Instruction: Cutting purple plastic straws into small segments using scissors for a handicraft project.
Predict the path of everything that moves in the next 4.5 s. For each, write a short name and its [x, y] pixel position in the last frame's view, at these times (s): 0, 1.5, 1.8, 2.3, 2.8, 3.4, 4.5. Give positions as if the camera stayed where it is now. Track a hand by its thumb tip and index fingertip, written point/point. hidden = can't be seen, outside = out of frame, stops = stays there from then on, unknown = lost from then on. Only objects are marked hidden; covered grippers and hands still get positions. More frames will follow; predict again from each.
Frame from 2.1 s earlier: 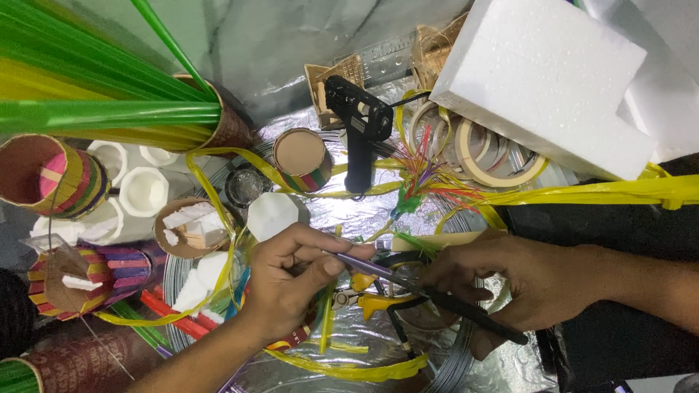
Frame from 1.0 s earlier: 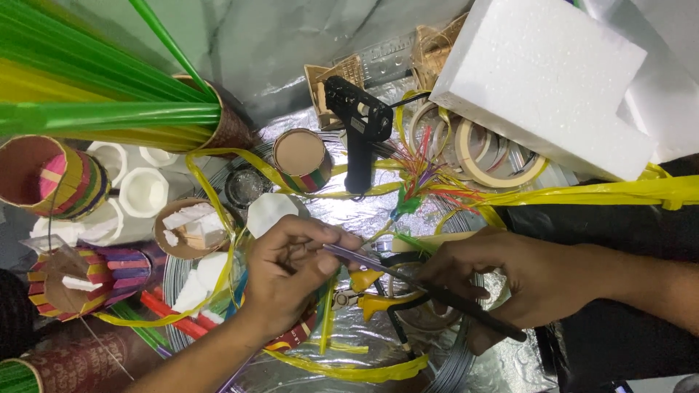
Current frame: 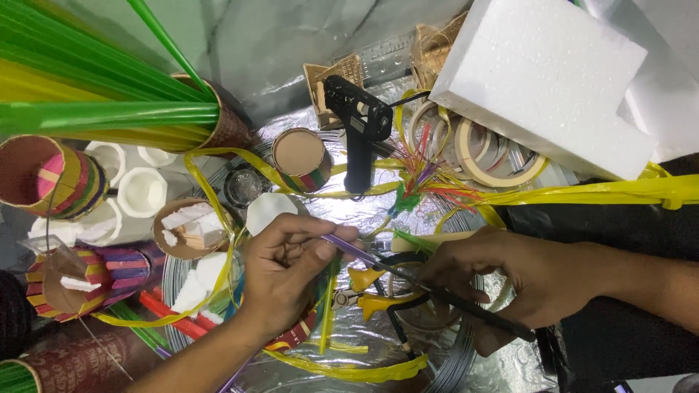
left hand: [331, 247]/[332, 228] [333, 247]/[335, 227] [333, 248]/[335, 231] [326, 244]/[336, 228] [327, 246]/[335, 230] [330, 249]/[337, 235] [334, 253]/[342, 238]

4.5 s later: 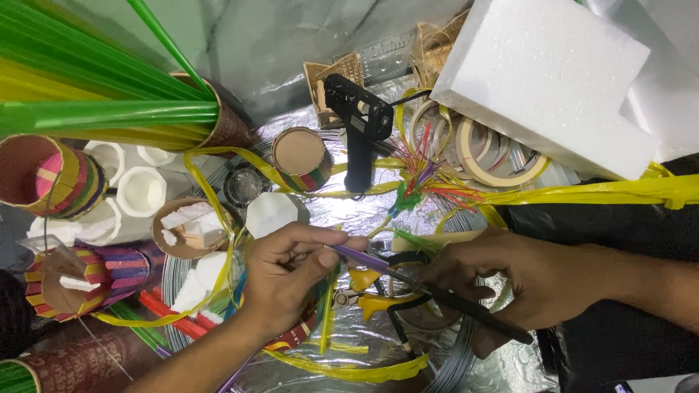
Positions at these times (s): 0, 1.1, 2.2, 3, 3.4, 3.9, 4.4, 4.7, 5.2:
short purple straw piece: [359, 257] [362, 259] [359, 259] [337, 242] [337, 242] [333, 239] [334, 241] [327, 238] [334, 245]
left hand: [334, 254]/[342, 238] [337, 256]/[344, 243] [340, 258]/[344, 241] [312, 238]/[323, 222] [311, 236]/[323, 221] [307, 235]/[321, 220] [309, 236]/[321, 225] [303, 233]/[316, 220] [308, 238]/[322, 224]
right hand: [478, 358]/[419, 292] [476, 355]/[419, 291] [472, 354]/[416, 288] [480, 352]/[421, 293] [483, 351]/[422, 294] [493, 355]/[425, 294] stops

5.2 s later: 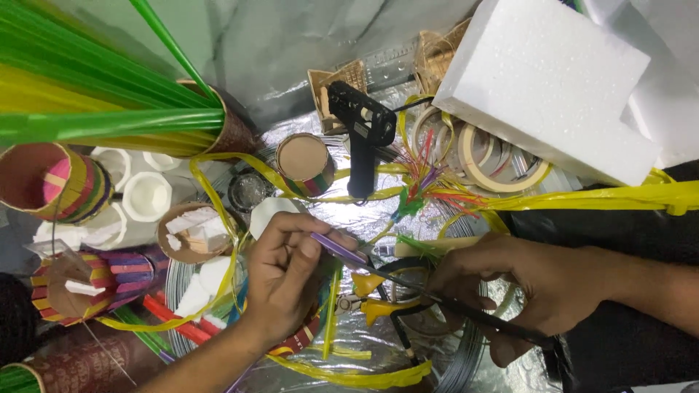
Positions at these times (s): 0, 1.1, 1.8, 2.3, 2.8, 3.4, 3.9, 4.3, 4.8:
short purple straw piece: [337, 250] [349, 255] [354, 256] [352, 256] [348, 252] [350, 252] stops
left hand: [312, 243]/[326, 229] [335, 254]/[337, 239] [329, 250]/[338, 239] [328, 247]/[336, 239] [322, 242]/[331, 234] [325, 244]/[335, 236] [330, 247]/[341, 235] stops

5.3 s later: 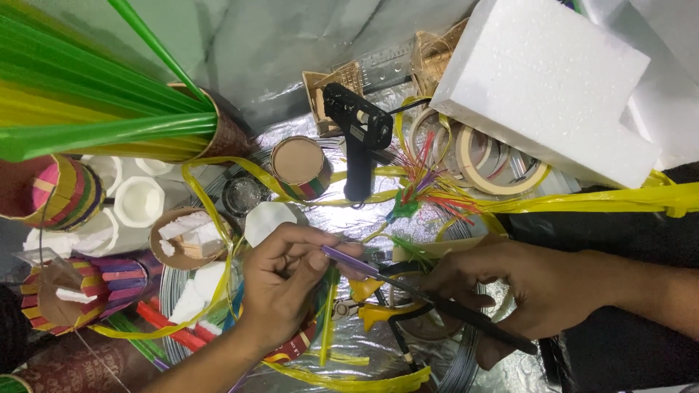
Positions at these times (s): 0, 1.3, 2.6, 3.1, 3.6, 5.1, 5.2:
short purple straw piece: [349, 261] [355, 266] [357, 265] [362, 268] [362, 269] [344, 255] [341, 252]
left hand: [324, 257]/[336, 242] [332, 263]/[341, 249] [334, 265]/[344, 249] [338, 267]/[347, 250] [337, 267]/[346, 252] [316, 249]/[325, 236] [313, 247]/[323, 234]

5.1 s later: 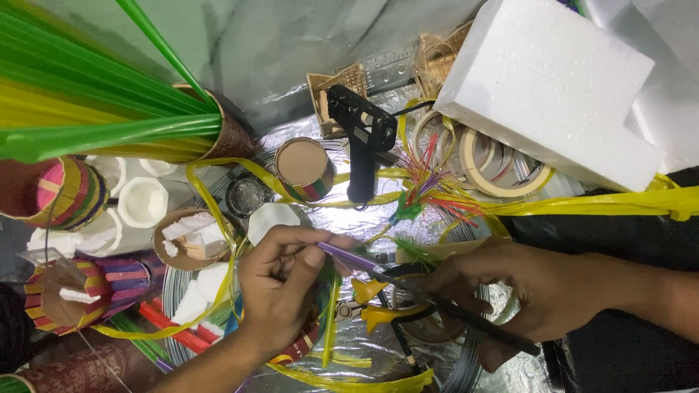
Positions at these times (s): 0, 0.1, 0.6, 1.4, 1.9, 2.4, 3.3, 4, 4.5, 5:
short purple straw piece: [347, 257] [344, 254] [332, 248] [348, 257] [349, 260] stops
left hand: [319, 251]/[329, 238] [316, 249]/[326, 236] [303, 244]/[313, 231] [321, 250]/[333, 236] [323, 251]/[332, 238] [328, 256]/[337, 242] [332, 259]/[336, 240] [326, 256]/[337, 238] stops
right hand: [487, 368]/[426, 306] [483, 365]/[427, 306] [503, 369]/[426, 306] [486, 367]/[427, 307] [498, 371]/[427, 307] [494, 371]/[426, 304] [492, 375]/[426, 304] [486, 372]/[424, 304] stops

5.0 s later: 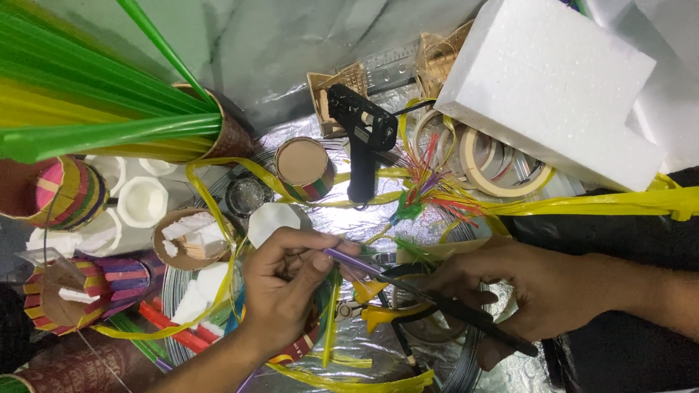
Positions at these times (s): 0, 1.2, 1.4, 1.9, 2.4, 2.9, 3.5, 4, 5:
short purple straw piece: [353, 262] [358, 264] [357, 264] [360, 266] [362, 267] [365, 270] [364, 270] [362, 270] [347, 258]
left hand: [327, 257]/[334, 239] [334, 261]/[340, 244] [333, 261]/[339, 244] [338, 263]/[343, 248] [340, 266]/[346, 250] [343, 269]/[349, 253] [344, 271]/[350, 255] [341, 269]/[349, 254] [320, 253]/[333, 239]

